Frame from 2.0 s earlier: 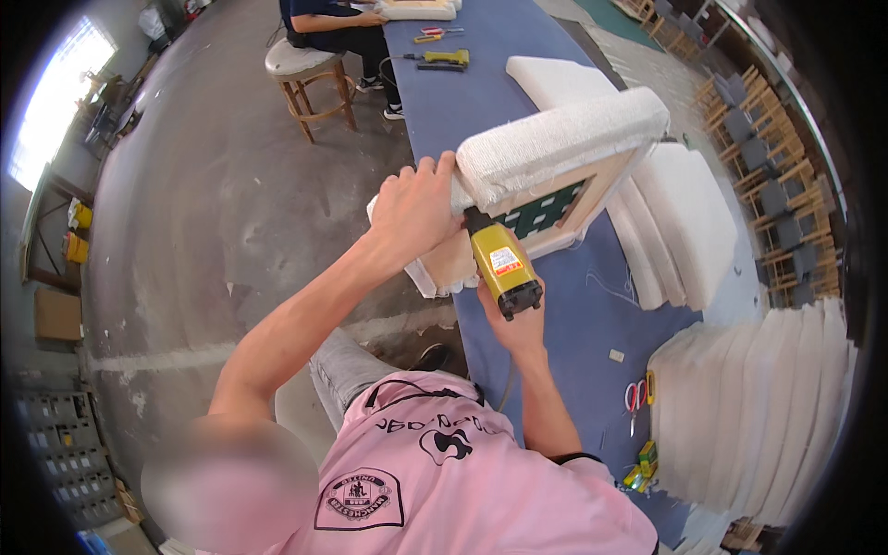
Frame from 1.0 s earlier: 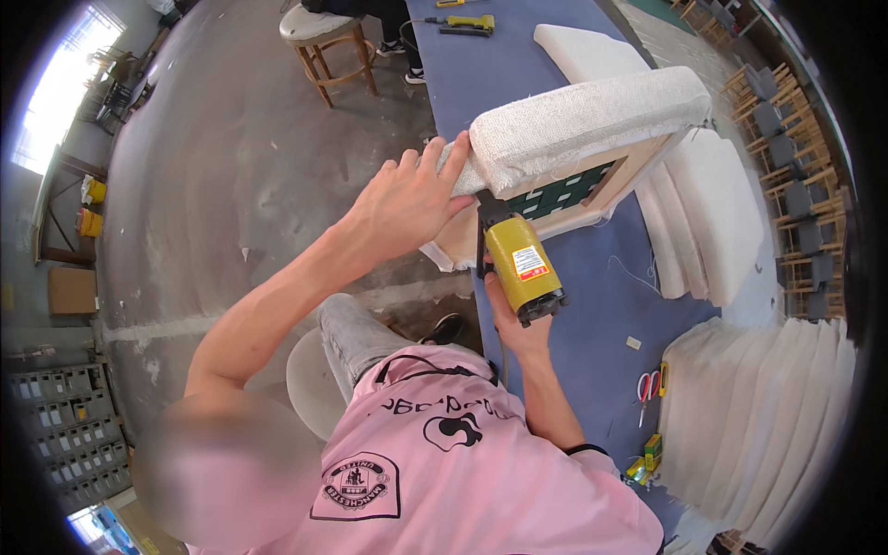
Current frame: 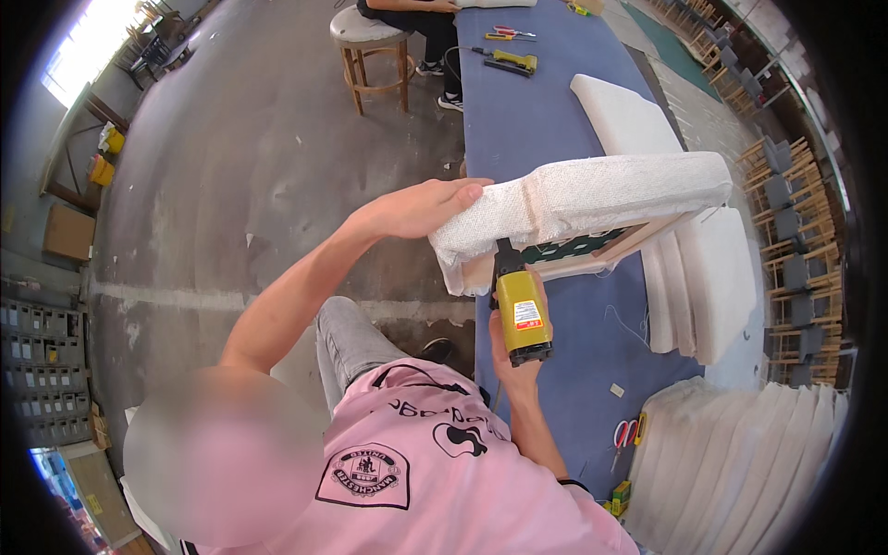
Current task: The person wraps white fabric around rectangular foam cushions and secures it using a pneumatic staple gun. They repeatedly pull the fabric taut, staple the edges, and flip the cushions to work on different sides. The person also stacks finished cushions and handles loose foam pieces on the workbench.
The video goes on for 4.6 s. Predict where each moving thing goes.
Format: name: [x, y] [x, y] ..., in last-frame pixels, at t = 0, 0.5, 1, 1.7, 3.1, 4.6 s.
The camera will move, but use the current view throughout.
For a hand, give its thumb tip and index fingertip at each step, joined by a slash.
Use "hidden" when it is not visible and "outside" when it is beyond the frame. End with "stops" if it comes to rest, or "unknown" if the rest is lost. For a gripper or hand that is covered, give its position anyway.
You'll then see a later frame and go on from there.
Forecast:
white fabric-covered seat cushion with wooden frame and green webbing: [569, 215] [584, 215] [583, 212] [596, 289] [509, 219] [598, 209]
yellow and black pneumatic staple gun: [519, 308] [499, 311] [485, 311] [544, 390] hidden [545, 387]
left hand: [481, 193]/[490, 189] [465, 246]/[503, 194] [451, 252]/[502, 194] [495, 329]/[510, 258] [375, 297]/[366, 247] [406, 345]/[407, 343]
right hand: [493, 318]/[524, 272] [473, 317]/[504, 270] [463, 318]/[490, 270] [554, 380]/[574, 368] [595, 256]/[577, 241] [639, 192]/[680, 170]

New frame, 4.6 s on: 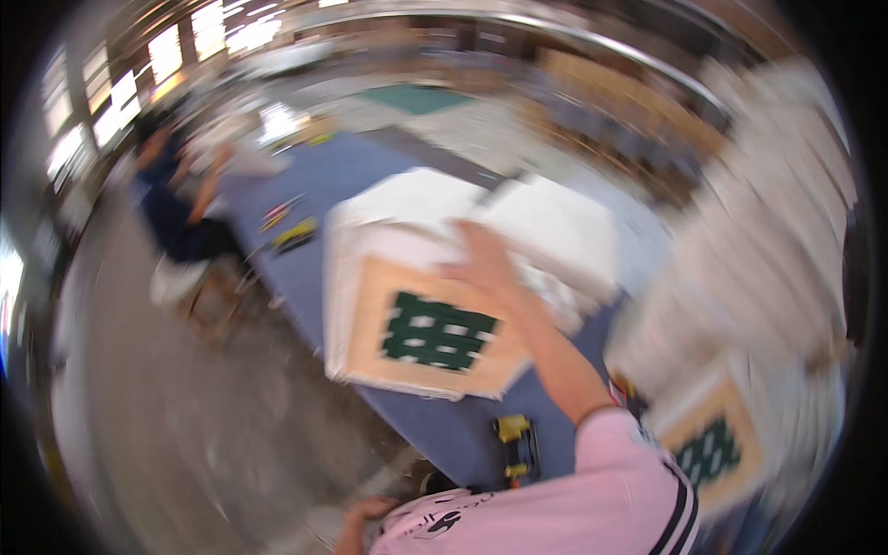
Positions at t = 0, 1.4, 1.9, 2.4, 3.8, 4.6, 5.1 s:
white fabric-covered seat cushion with wooden frame and green webbing: [423, 308] [449, 322] [426, 308] [392, 328] [427, 327] [420, 326] [422, 338]
left hand: [396, 504]/[397, 501] [394, 210]/[366, 215] [385, 224]/[358, 241] [370, 250]/[351, 265] [531, 320]/[522, 296] [528, 322]/[521, 302] [520, 327]/[519, 294]
right hand: [440, 269]/[457, 222] [415, 283]/[436, 238] [418, 289]/[426, 239] [427, 300]/[415, 255] [550, 297]/[544, 321] [552, 301]/[541, 318] [532, 312]/[522, 344]

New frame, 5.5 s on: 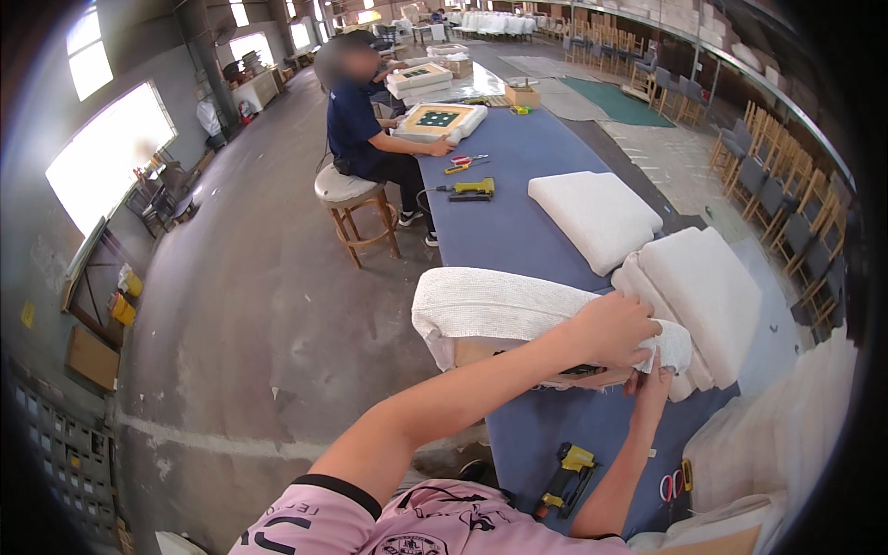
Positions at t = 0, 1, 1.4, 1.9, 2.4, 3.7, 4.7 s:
white fabric-covered seat cushion with wooden frame and green webbing: [541, 326] [571, 314] [544, 314] [539, 303] [551, 290] [555, 295] [560, 319]
left hand: [638, 357]/[646, 334] [618, 348]/[644, 321] [626, 342]/[638, 317] [632, 323]/[640, 309] [617, 308]/[630, 287] [630, 319]/[640, 309] [629, 333]/[621, 305]
right hand: [659, 348]/[640, 366] [640, 347]/[619, 372] [656, 330]/[637, 345] [644, 342]/[632, 361] [637, 321]/[625, 345] [624, 328]/[602, 340] [635, 466]/[644, 457]

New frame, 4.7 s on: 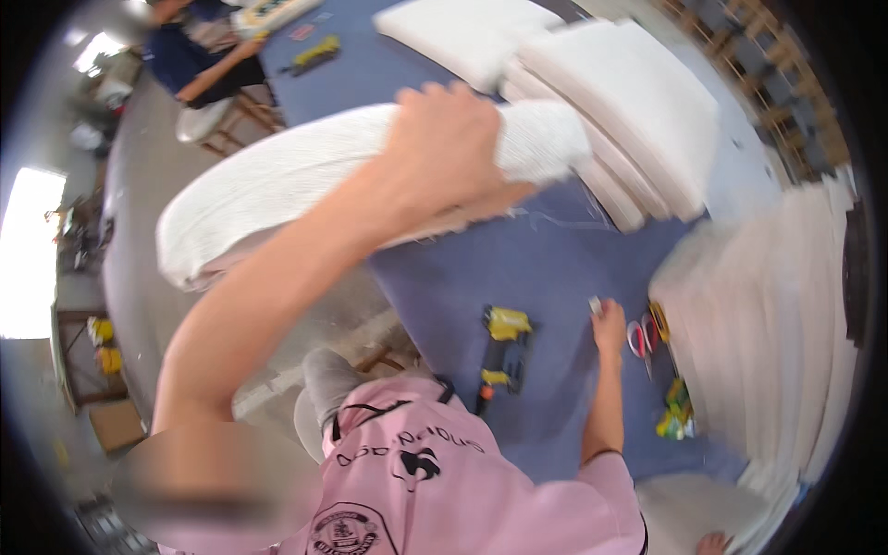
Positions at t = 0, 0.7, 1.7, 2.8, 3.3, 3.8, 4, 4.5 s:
white fabric-covered seat cushion with wooden frame and green webbing: [368, 180] [359, 256] [354, 247] [390, 168] [381, 176] [386, 176] [379, 174] [390, 273]
yellow and black pneumatic staple gun: [504, 344] [504, 344] [504, 344] [552, 288] [505, 279] [496, 298] [506, 303] [507, 374]
small flat beige rectangular piece: [595, 305] [537, 263] [498, 252] hidden [554, 334] stops
left hand: [493, 170]/[469, 130] [456, 291]/[500, 172] [454, 286]/[495, 169] [489, 168]/[504, 125] [484, 181]/[506, 130] [477, 182]/[504, 132] [470, 192]/[509, 128] [560, 331]/[582, 294]
right hand: [594, 315]/[603, 304] [546, 257]/[573, 222] [491, 269]/[505, 229] [531, 289]/[548, 278] [474, 262]/[493, 252] [475, 274]/[499, 261] [477, 283]/[520, 267] [513, 340]/[524, 327]

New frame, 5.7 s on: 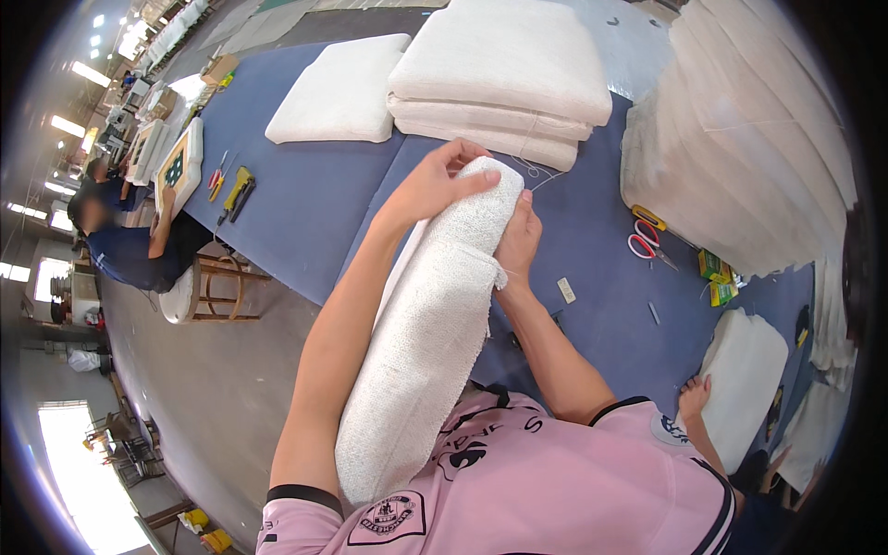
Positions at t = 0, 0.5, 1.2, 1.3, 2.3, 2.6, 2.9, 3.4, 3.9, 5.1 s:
white fabric-covered seat cushion with wooden frame and green webbing: [423, 333] [384, 323] [324, 327] [349, 306] [340, 332] [345, 322] [349, 319] [354, 322] [404, 333] [365, 307]
yellow and black pneumatic staple gun: hidden [558, 332] [546, 340] [547, 336] [520, 348] stops
left hand: [493, 177]/[485, 160] [477, 191]/[475, 172] [315, 171]/[310, 142] [361, 170]/[353, 134] [396, 177]/[407, 154] [400, 185]/[412, 157] [422, 187]/[425, 155] [454, 201]/[437, 156] [430, 144]/[460, 148] [423, 165]/[415, 151]
right hand: [529, 191]/[486, 194] [491, 175]/[459, 189] [525, 361]/[543, 330] [529, 359]/[546, 326] [409, 215]/[411, 193] [422, 214]/[420, 211] [440, 209]/[430, 207] [486, 189]/[473, 208] [497, 174]/[457, 188] [429, 152]/[406, 171]

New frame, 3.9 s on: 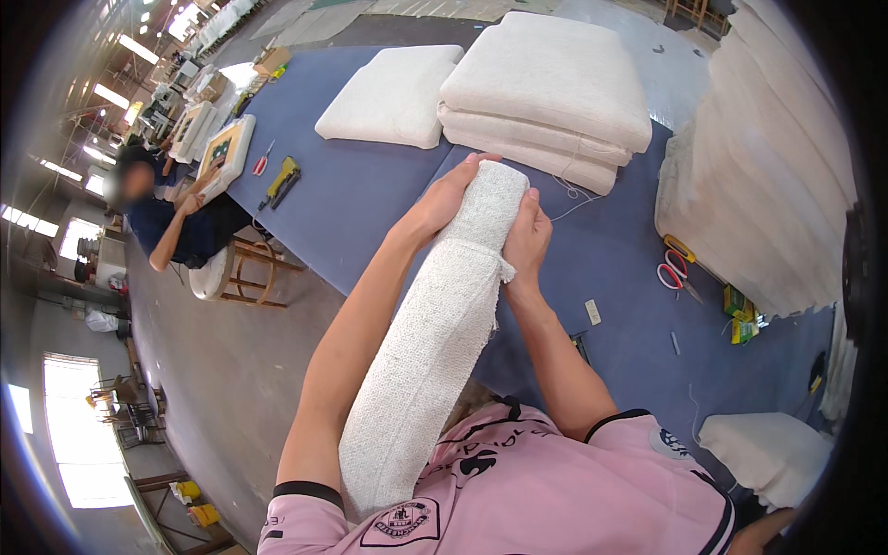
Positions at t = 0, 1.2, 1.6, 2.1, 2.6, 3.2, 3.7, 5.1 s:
white fabric-covered seat cushion with wooden frame and green webbing: [430, 333] [395, 305] [370, 303] [378, 311] [371, 307] [374, 304] [380, 303] [372, 311]
yellow and black pneumatic staple gun: [577, 347] [577, 347] [577, 347] [549, 324] [504, 248] [521, 228] [526, 235] [505, 286]
left hand: [473, 155]/[501, 162] [464, 175]/[457, 161] [435, 186]/[423, 144] [463, 193]/[463, 150] [457, 198]/[461, 151] [453, 199]/[465, 151] [443, 210]/[455, 153] [408, 234]/[415, 153]
right hand: [534, 190]/[495, 199] [471, 163]/[448, 179] [540, 336]/[546, 326] [558, 332]/[568, 316] [495, 242]/[492, 228] [502, 241]/[493, 229] [478, 254]/[476, 233] [455, 289]/[457, 262]

